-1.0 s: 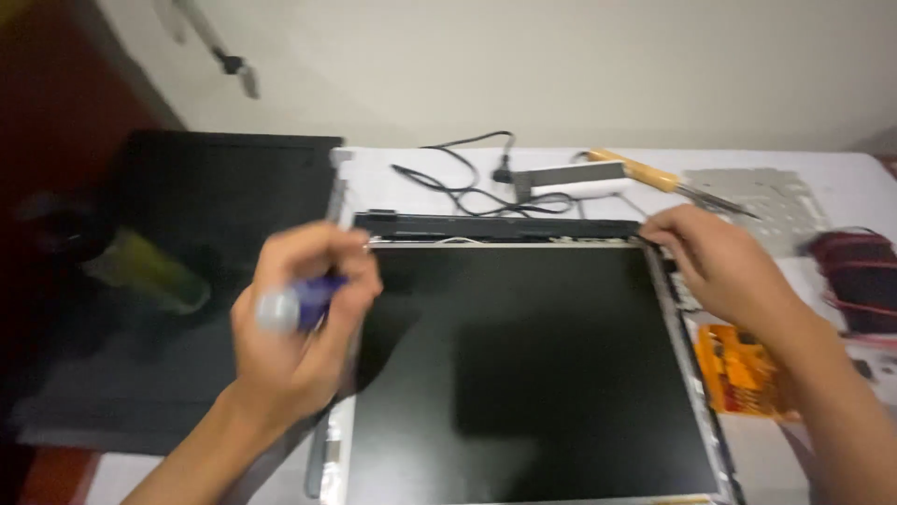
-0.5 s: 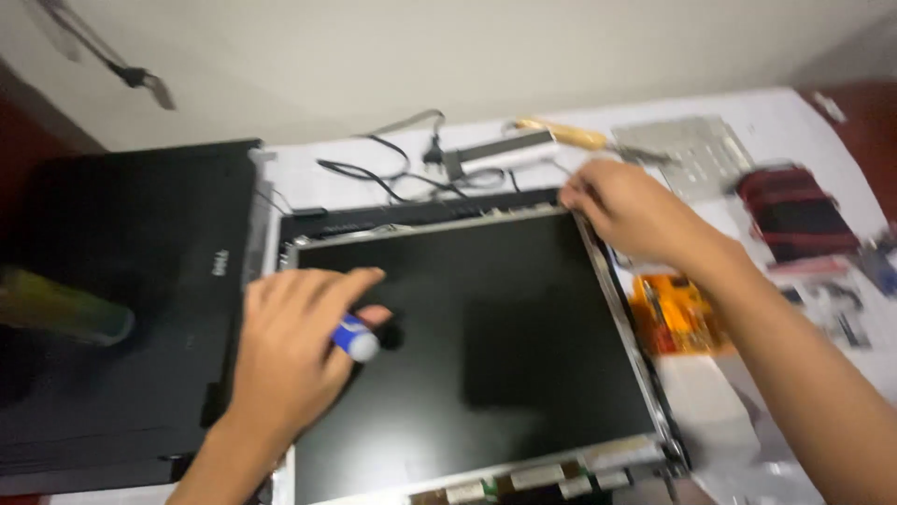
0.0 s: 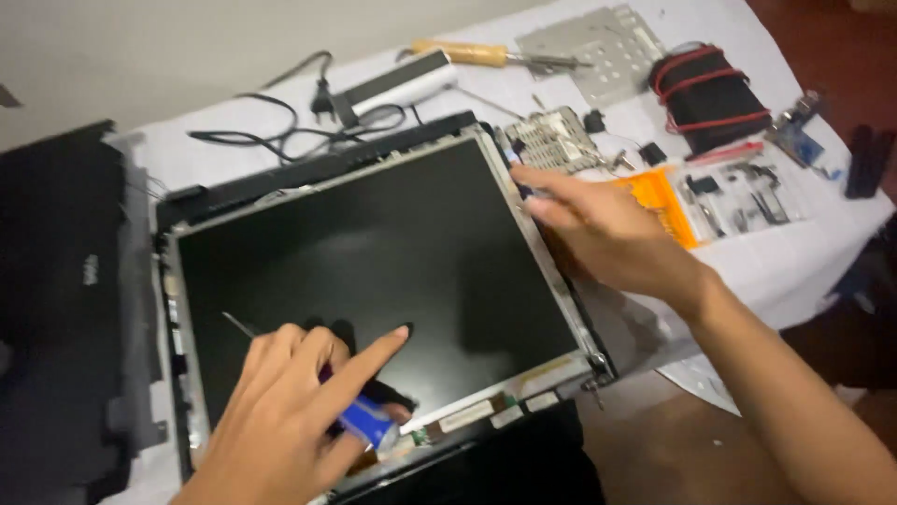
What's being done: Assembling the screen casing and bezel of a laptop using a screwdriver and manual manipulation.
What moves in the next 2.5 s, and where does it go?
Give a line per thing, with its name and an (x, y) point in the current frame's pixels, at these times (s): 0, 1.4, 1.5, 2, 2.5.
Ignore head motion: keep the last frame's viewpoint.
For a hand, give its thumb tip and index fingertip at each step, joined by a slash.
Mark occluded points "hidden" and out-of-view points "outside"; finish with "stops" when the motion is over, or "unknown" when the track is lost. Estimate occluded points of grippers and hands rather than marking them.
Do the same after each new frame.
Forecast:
blue and grey screwdriver: (343, 405) (640, 243) (636, 239) (638, 244) (643, 251)
left hand: (388, 409)/(402, 328) (622, 289)/(642, 240) (615, 275)/(645, 236) (607, 284)/(638, 235) (605, 287)/(642, 235)
right hand: (532, 202)/(516, 174) (577, 326)/(580, 318) stops

